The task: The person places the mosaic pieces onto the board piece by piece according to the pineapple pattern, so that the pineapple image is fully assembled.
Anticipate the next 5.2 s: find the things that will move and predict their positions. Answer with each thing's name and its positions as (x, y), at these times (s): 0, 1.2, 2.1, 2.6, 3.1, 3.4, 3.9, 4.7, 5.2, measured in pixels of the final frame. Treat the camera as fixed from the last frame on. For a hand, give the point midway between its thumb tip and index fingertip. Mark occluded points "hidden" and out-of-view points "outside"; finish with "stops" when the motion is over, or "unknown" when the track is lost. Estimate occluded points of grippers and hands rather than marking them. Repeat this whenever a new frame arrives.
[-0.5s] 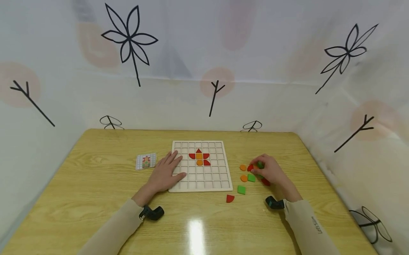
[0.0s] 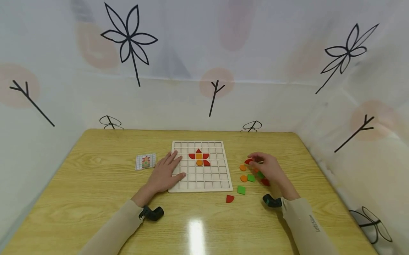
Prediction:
red quarter-circle mosaic piece: (248, 161) (195, 159) (192, 163) stops
green square mosaic piece: (261, 165) (261, 165) (261, 165) (261, 165) (261, 165) (261, 165) (261, 165) (247, 156) (211, 166)
right hand: (257, 162) (204, 159) (200, 161) (219, 153) (261, 156) (271, 162) (272, 163) (257, 156) (222, 166)

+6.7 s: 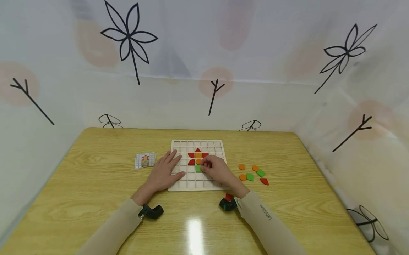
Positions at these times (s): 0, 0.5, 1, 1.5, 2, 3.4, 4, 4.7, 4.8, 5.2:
orange round mosaic piece: (255, 168) (255, 168) (255, 168) (255, 168) (256, 167) (230, 163) (208, 167) stops

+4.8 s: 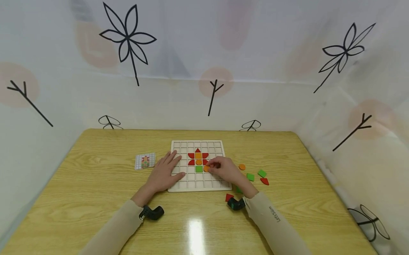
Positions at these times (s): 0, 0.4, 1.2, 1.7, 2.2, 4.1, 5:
orange round mosaic piece: (242, 167) (242, 167) (242, 167) (242, 167) (243, 167) hidden (195, 168)
right hand: (216, 169) (216, 169) (233, 165) (251, 162) (252, 164) unknown

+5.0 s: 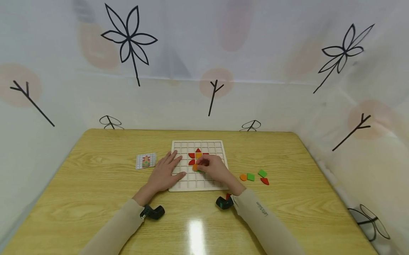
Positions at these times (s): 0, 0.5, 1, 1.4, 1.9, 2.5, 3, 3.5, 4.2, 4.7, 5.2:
orange round mosaic piece: (243, 177) (243, 177) (243, 177) (243, 177) (243, 177) (244, 173) (242, 169) (221, 169) (201, 174) stops

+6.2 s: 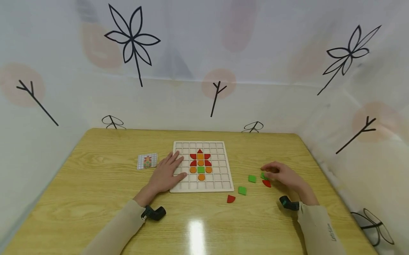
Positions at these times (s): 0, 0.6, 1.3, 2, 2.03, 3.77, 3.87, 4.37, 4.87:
green square mosaic piece: (265, 176) (264, 175) (265, 173) (241, 169) (238, 170) (210, 177) stops

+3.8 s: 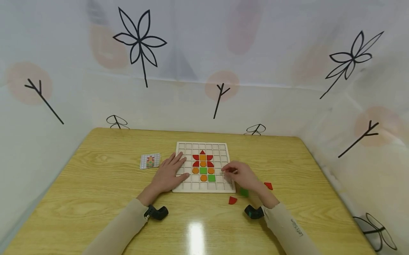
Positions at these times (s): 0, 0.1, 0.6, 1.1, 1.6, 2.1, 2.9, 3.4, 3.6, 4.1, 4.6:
green square mosaic piece: (254, 181) (254, 181) (254, 181) (253, 180) (255, 180) (254, 174) (211, 173) (197, 176) stops
right hand: (232, 174) (240, 172) (263, 174) (262, 179) (263, 181) (263, 174) (221, 173) (206, 176) (206, 177) (205, 177) (208, 174)

